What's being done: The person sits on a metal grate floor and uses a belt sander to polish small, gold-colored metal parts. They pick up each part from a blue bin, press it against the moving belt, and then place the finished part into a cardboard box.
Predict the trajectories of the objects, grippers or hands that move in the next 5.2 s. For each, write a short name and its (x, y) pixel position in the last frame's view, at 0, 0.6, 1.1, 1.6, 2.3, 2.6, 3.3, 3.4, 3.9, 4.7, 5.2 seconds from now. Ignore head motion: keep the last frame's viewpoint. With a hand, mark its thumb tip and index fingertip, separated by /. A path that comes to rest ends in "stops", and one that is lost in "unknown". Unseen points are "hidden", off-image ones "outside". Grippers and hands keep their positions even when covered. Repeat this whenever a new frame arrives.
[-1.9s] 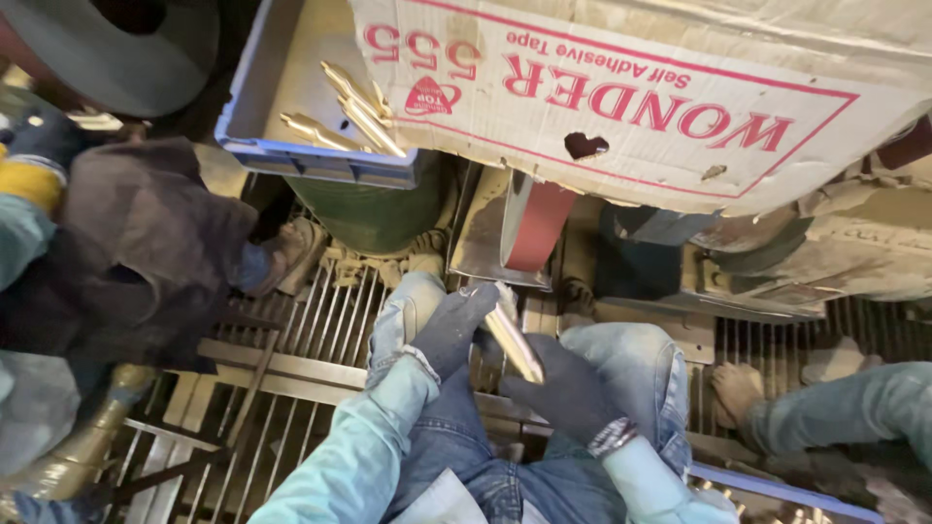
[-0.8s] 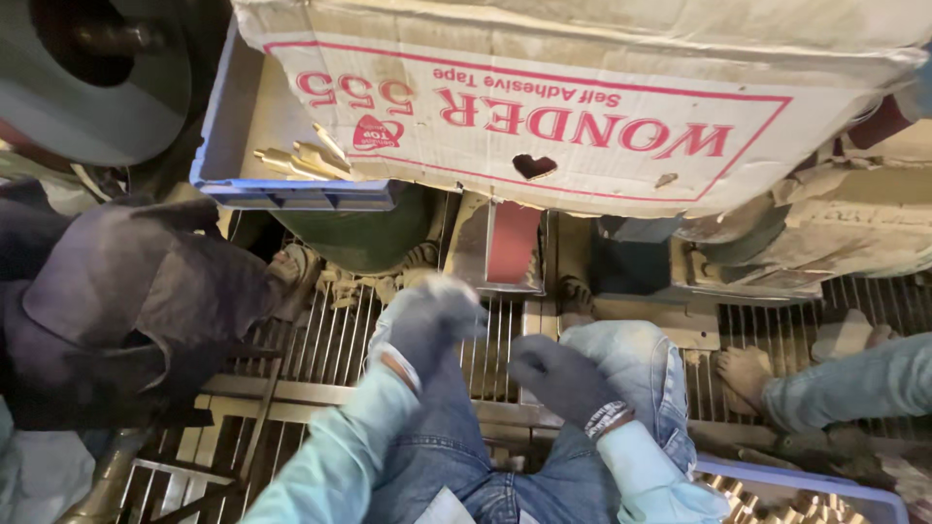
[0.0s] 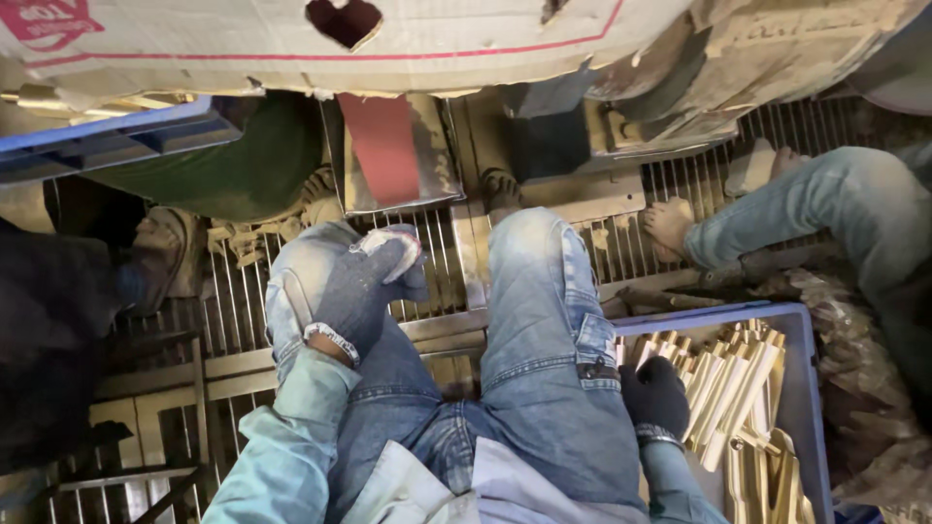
gold metal handle part: hidden hidden (665, 317) (424, 277) (366, 195) (363, 192) (392, 205) (395, 207) (375, 218) (400, 218) (393, 212)
left hand: (392, 243)/(412, 240) (397, 252)/(409, 258) (440, 288)/(449, 258) (363, 274)/(379, 250) (344, 180)/(361, 198) (344, 178)/(362, 201) (324, 239)/(331, 208) (329, 234)/(338, 213) (342, 224)/(354, 239) (320, 259)/(333, 231) (341, 231)/(352, 235)
right hand: (625, 367)/(644, 374) (597, 349)/(610, 339) (688, 325)/(686, 297) (454, 302)/(460, 245) (395, 217)/(391, 235) (394, 215)/(390, 236) (443, 213)/(437, 181) (439, 203)/(433, 184) (423, 241)/(408, 224) (457, 222)/(450, 188) (435, 200)/(429, 210)

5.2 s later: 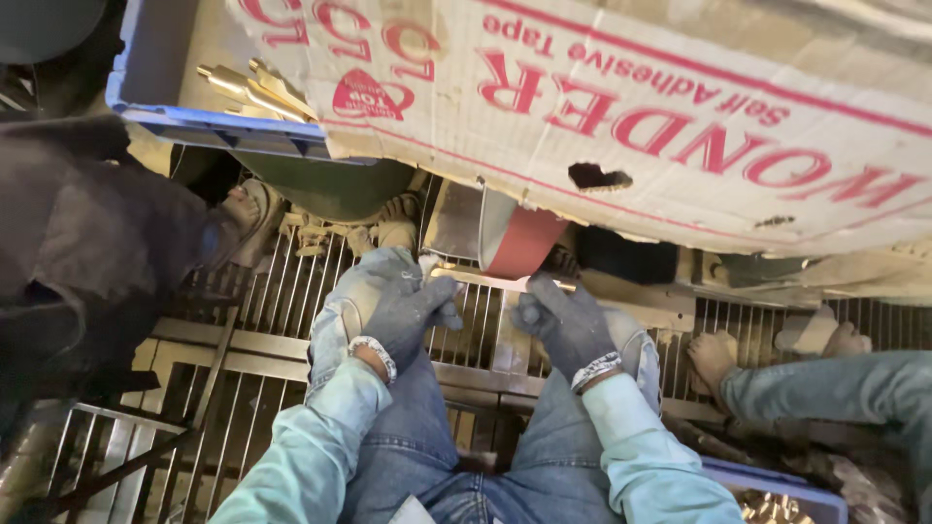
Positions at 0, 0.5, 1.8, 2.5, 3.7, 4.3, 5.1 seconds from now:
gold metal handle part: (499, 279) (520, 279) (529, 285) (557, 313) (495, 341) (516, 317) (517, 308)
left hand: (448, 282)/(453, 286) (464, 286)/(473, 285) (488, 285)/(491, 295) (508, 304)/(513, 307) (504, 309)/(496, 330) (514, 321)/(512, 329) (510, 300)/(517, 304)
right hand: (541, 282)/(531, 288) (559, 289)/(549, 295) (561, 295)/(564, 306) (598, 323)/(585, 339) (480, 367)/(474, 363) (502, 355)/(516, 344) (524, 332)/(537, 313)

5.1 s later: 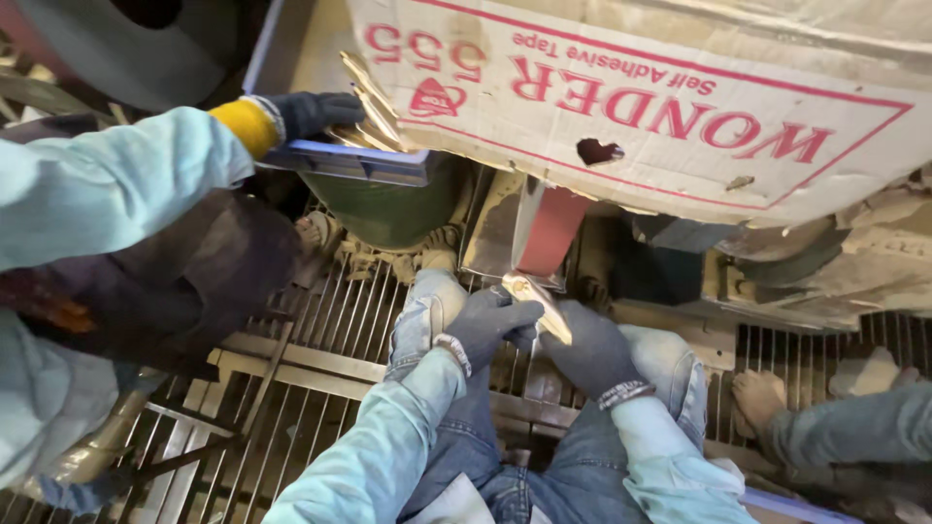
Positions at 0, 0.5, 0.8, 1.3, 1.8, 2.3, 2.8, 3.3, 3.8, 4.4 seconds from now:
gold metal handle part: (539, 306) (475, 331) (373, 143) (358, 138) (345, 133) stops
gold metal handle part: hidden hidden hidden hidden hidden (735, 518) (544, 338) (501, 276) (501, 267) (536, 302)
left hand: (533, 302)/(539, 307) (440, 257)/(457, 271) (323, 153)/(331, 149) (508, 321)/(516, 315) (521, 335)/(534, 335) (525, 349)/(538, 334) (527, 360)/(538, 352) (497, 272)/(504, 278) (499, 257)/(503, 277) (476, 305)/(484, 277)
right hand: (546, 335)/(557, 320) (623, 388)/(621, 365) (711, 460)/(727, 457) (683, 522)/outside (665, 494)/(701, 504) (725, 514)/(749, 502) (577, 374)/(590, 337) (519, 312)/(515, 312) (521, 298)/(505, 309) (570, 324)/(574, 290)

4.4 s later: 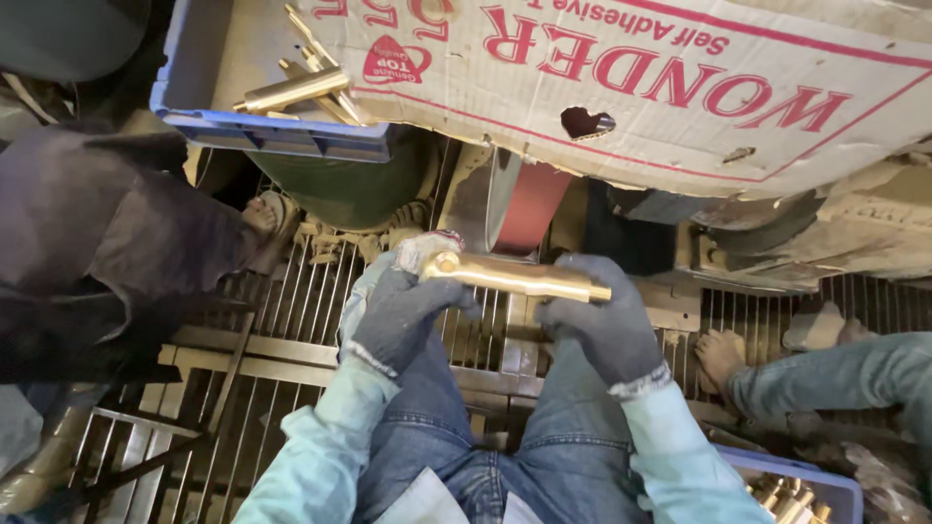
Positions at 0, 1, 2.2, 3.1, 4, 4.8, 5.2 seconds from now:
gold metal handle part: (514, 277) (505, 258) (598, 288) (519, 275) (527, 263) (520, 262) (526, 268)
left hand: (448, 283)/(457, 250) (468, 244)/(472, 262) (422, 311)/(438, 293) (464, 291)/(472, 271) (472, 269)/(477, 274) (488, 261)/(489, 278) (492, 264)/(492, 284)
right hand: (551, 299)/(555, 261) (542, 270)/(547, 275) (612, 272)/(603, 243) (557, 281)/(549, 269) (569, 272)/(557, 270) (567, 261)/(561, 265) (571, 263)/(562, 264)

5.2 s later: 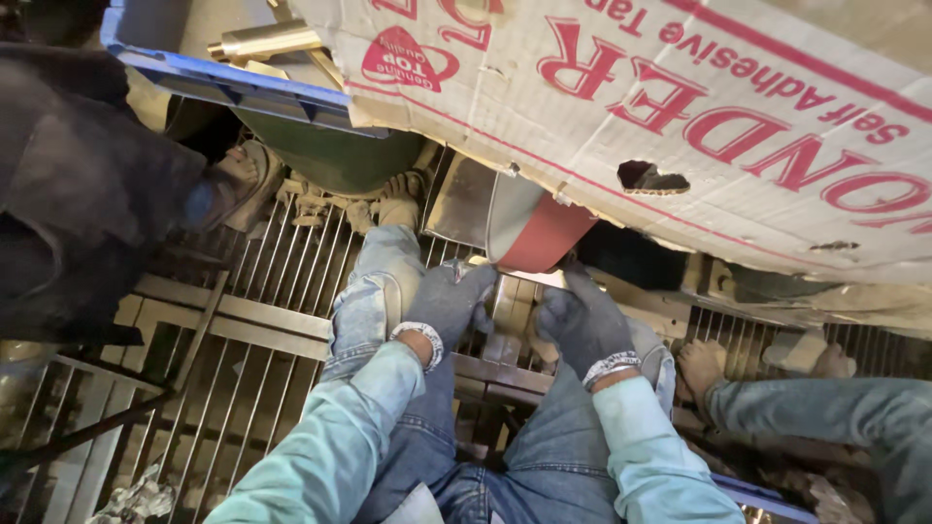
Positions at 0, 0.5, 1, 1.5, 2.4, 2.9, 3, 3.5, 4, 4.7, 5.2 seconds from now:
gold metal handle part: (530, 275) (534, 282) (546, 293) (533, 293) (501, 336) (520, 334) (520, 306) (537, 318) (524, 304) (498, 332) (429, 307)
left hand: (495, 270)/(493, 291) (502, 279)/(499, 301) (516, 286)/(513, 307) (505, 285)/(509, 292) (510, 310)/(504, 297) (518, 296)/(508, 319) (522, 302)/(513, 317) (526, 284)/(517, 314) (523, 316)/(518, 325) (500, 334)/(509, 307) (410, 235)/(430, 245)
right hand: (577, 272)/(567, 272) (584, 279)/(570, 287) (596, 300)/(574, 314) (553, 330)/(539, 319) (481, 360)/(472, 364) (503, 354)/(501, 350) (506, 347)/(512, 336) (519, 343)/(523, 334) (526, 328)/(537, 306) (488, 380)/(500, 338) (495, 355)/(500, 332)

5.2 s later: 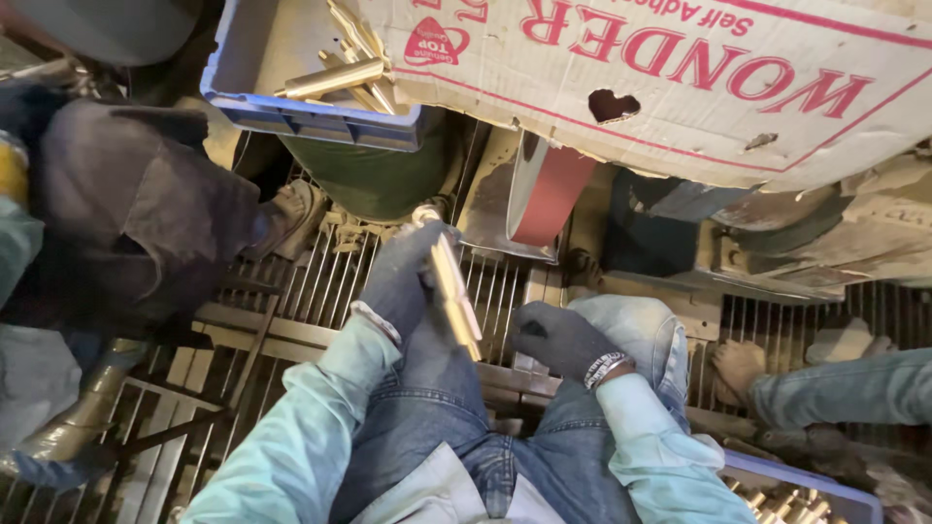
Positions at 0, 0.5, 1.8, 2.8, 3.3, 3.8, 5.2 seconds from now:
gold metal handle part: (450, 285) (391, 145) hidden hidden hidden (358, 81) (358, 81)
gold metal handle part: hidden hidden hidden (704, 512) (584, 316) (504, 245) (522, 270)
left hand: (432, 224)/(449, 236) (322, 135)/(338, 136) (533, 299)/(542, 303) (545, 311)/(550, 315) (532, 317)/(544, 309) (502, 255)/(509, 260) (514, 294)/(524, 261)
right hand: (514, 343)/(518, 325) (520, 329)/(523, 319) (785, 483)/(783, 480) (718, 489)/(731, 480) (644, 339)/(643, 309) (529, 291)/(522, 287) (561, 312)/(573, 268)

